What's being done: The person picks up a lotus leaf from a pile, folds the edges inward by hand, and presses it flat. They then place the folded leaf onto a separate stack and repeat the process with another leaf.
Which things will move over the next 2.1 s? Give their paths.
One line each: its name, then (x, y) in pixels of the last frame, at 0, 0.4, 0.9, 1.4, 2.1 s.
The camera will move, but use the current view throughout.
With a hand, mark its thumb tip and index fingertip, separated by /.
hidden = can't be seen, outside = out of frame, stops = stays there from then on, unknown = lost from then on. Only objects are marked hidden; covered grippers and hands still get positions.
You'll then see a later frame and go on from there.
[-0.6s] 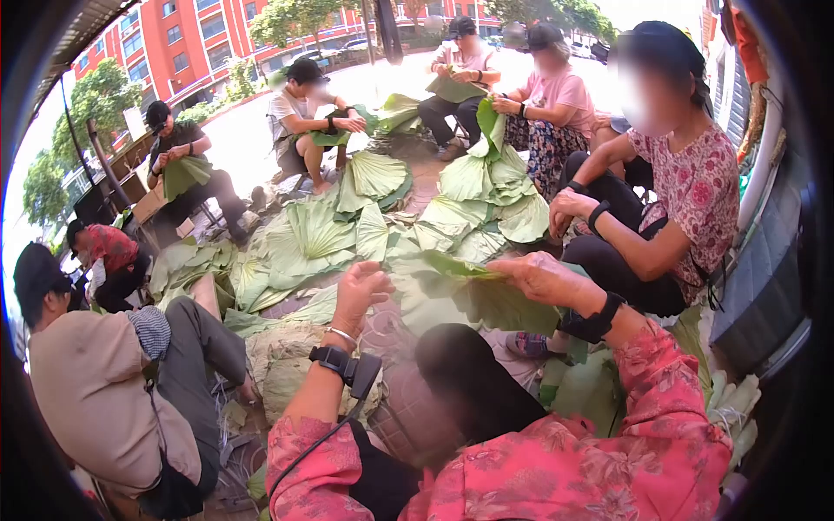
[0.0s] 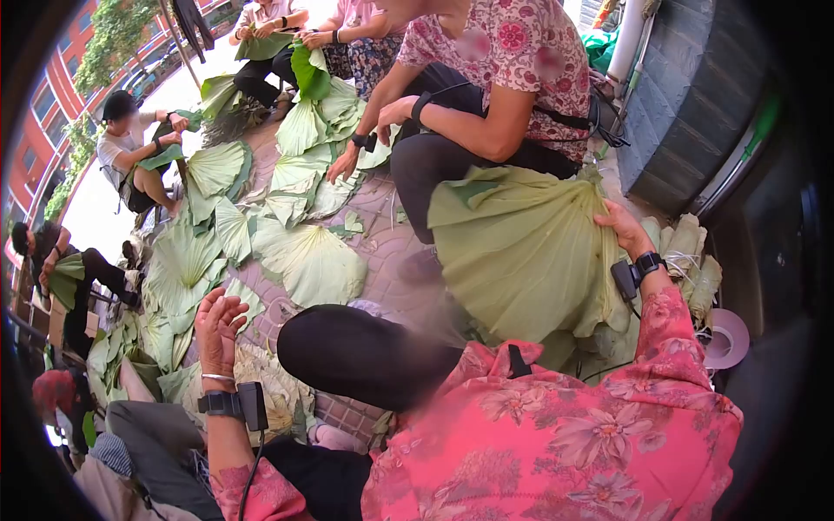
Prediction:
green lotus leaf: (528, 251) (562, 264) (503, 285) (503, 285) hidden
left hand: (219, 298)/(222, 289) (236, 306)/(236, 299) (178, 321)/(177, 316) (209, 346)/(209, 343) (238, 355)/(240, 354)
right hand: (593, 216)/(584, 200) (631, 247)/(637, 234) (417, 202)/(405, 188) (267, 228)/(265, 226) (276, 297)/(271, 295)

